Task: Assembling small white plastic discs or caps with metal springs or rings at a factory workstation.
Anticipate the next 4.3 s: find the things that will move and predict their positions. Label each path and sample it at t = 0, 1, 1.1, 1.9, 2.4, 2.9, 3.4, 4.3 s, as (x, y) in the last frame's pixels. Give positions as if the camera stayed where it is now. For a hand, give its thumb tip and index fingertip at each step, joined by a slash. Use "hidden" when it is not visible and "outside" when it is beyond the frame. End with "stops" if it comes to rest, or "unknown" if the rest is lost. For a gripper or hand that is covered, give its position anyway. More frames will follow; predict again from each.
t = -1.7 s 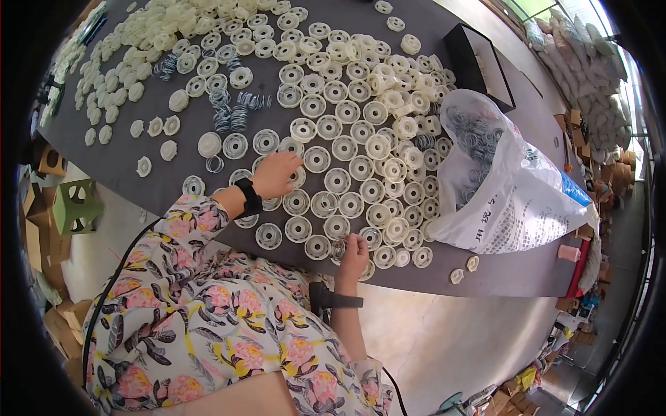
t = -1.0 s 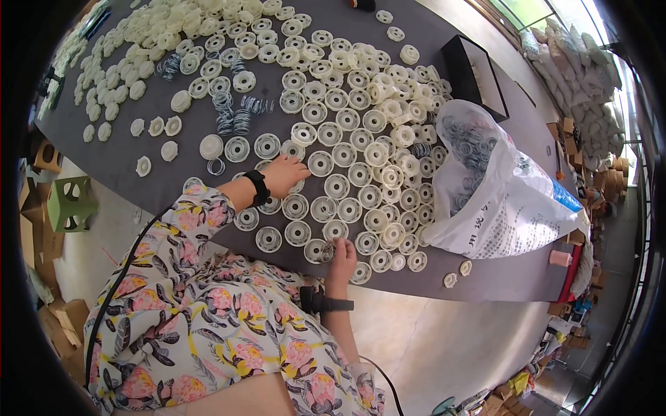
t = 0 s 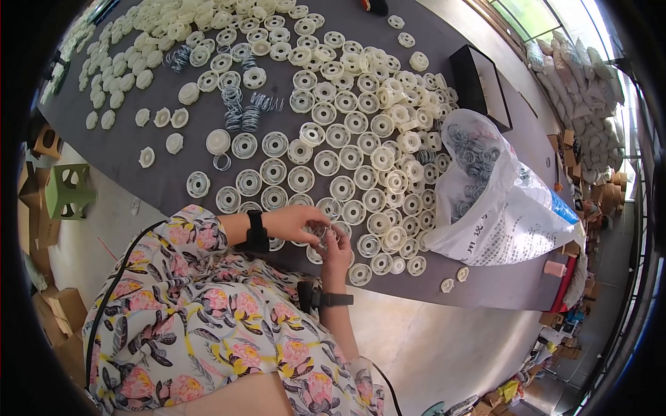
small tangle of metal springs: (322, 232) (344, 240) (347, 238) (330, 221) (345, 225) (345, 219) (339, 222) (335, 222)
left hand: (318, 244)/(332, 229) (305, 183)/(303, 197) (304, 181)/(302, 192) (321, 229)/(322, 218) (332, 217)/(321, 218) (340, 207)/(336, 206) (327, 227)/(340, 211) (341, 207)/(337, 205)
right hand: (328, 232)/(331, 226) (331, 233)/(338, 227) (338, 233)/(344, 228) (333, 227)/(335, 216) (339, 225)/(355, 221) (339, 229)/(357, 217) (350, 225)/(343, 219) (338, 232)/(342, 218)

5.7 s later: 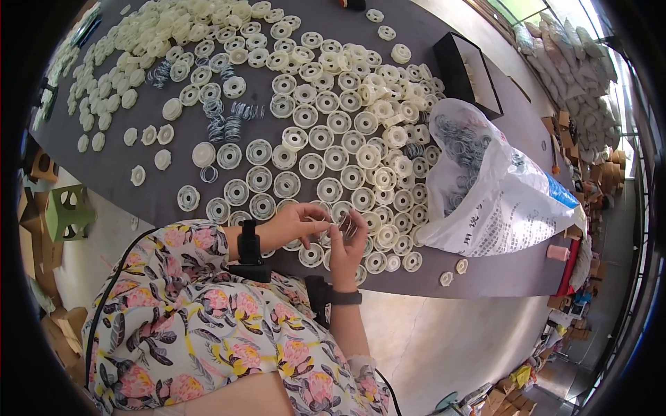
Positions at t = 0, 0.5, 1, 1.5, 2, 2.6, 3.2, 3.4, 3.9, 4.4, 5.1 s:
small tangle of metal springs: (342, 226) (329, 214) (321, 215) (321, 234) (340, 222) (317, 230) (296, 244) (299, 252) hidden hidden hidden
metal coil spring: hidden hidden hidden hidden hidden (254, 263) (254, 263) (254, 263) (270, 248) hidden hidden
metal coil spring: hidden hidden hidden hidden hidden hidden (311, 186) (311, 186) (311, 186) (310, 184) (283, 157)
left hand: (326, 228)/(329, 220) (321, 213)/(323, 199) (310, 210)/(309, 195) (308, 215)/(313, 231) (313, 210)/(315, 206) (307, 180)/(307, 174) (285, 145)/(289, 135) (264, 232)/(271, 222) (273, 255)/(274, 251) (309, 191)/(318, 177) (288, 162)/(280, 143)
right hand: (335, 225)/(350, 212) (334, 234)/(346, 222) (325, 222)/(332, 211) (338, 233)/(337, 220) (343, 225)/(345, 212) (309, 229)/(313, 224) (290, 250)/(292, 240) (294, 255)/(295, 250) (327, 251)/(327, 247) (349, 267)/(347, 264) (356, 265)/(353, 262)

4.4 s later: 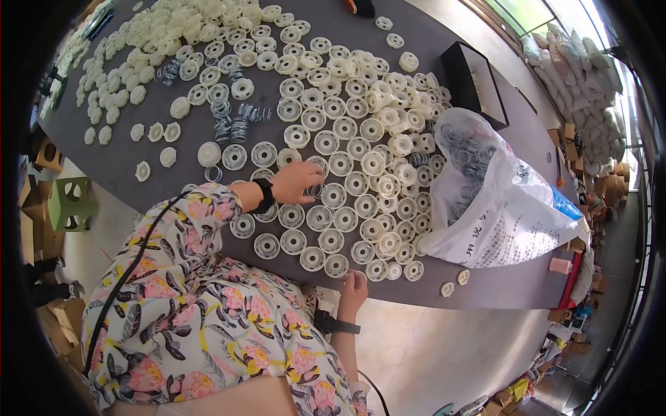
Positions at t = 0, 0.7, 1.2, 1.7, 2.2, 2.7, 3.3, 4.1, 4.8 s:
cluster of bluish metal springs: (251, 112) (251, 112) (251, 112) (251, 112) (254, 118) (252, 107) hidden hidden (353, 244)
metal coil spring: (313, 189) (287, 161) hidden hidden hidden hidden hidden hidden hidden
left hand: (312, 196)/(322, 182) (292, 166)/(285, 148) (294, 174)/(288, 150) (278, 170)/(286, 148) (252, 128)/(258, 117) (261, 111)/(254, 97) (287, 209)/(290, 188) (283, 216)/(289, 234) (346, 237)/(340, 244)
right hand: (350, 274)/(347, 270) (356, 272)/(354, 269) (361, 275)/(359, 274) (378, 281)/(370, 282) (382, 281)/(376, 283) (371, 240)/(367, 242) (297, 160)/(298, 163) (300, 210)/(303, 216) (367, 227)/(357, 225)

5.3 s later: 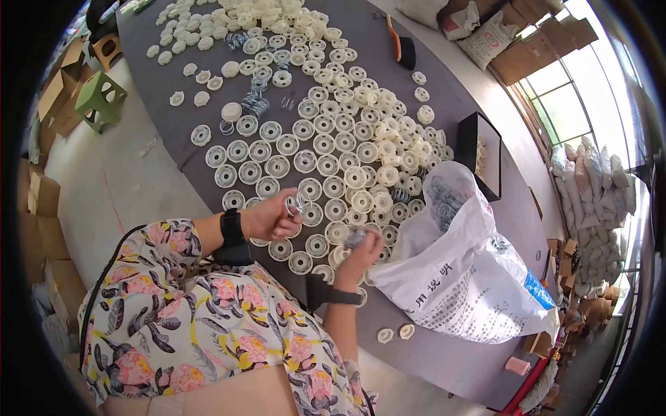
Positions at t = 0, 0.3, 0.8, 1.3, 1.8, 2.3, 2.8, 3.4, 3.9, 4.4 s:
cluster of bluish metal springs: (355, 238) (320, 241) (304, 232) (289, 222) (318, 234) (316, 246) (338, 256) (331, 250) (331, 248) (330, 232)
metal coil spring: (295, 205) (285, 161) (306, 161) stops
left hand: (295, 189)/(295, 218) (295, 173)/(290, 161) (296, 204)/(307, 189) (288, 213)/(287, 220) (315, 221)/(315, 222) (309, 201)/(300, 217) (318, 214)/(321, 197) (296, 222)/(312, 200) (289, 217)/(301, 206) (321, 242)/(335, 223)
right hand: (359, 231)/(357, 228) (333, 228)/(327, 229) (312, 234)/(313, 226) (291, 227)/(298, 218) (318, 243)/(339, 232) (308, 251)/(321, 235) (329, 257)/(341, 250) (324, 253)/(332, 245) (339, 244)/(347, 238) (334, 241)/(333, 236)

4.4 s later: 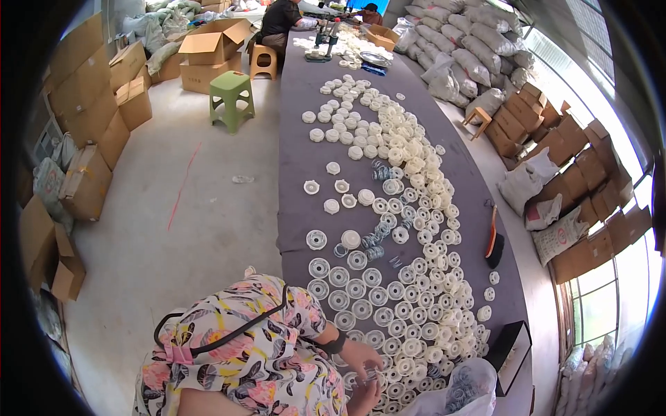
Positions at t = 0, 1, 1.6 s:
cluster of bluish metal springs: (370, 374) (365, 393) (356, 385)
left hand: (362, 379)/(379, 370) (363, 355)/(373, 345) (358, 366)/(368, 360)
right hand: (369, 381)/(368, 376) (365, 394)/(372, 393) (359, 389)/(361, 383)

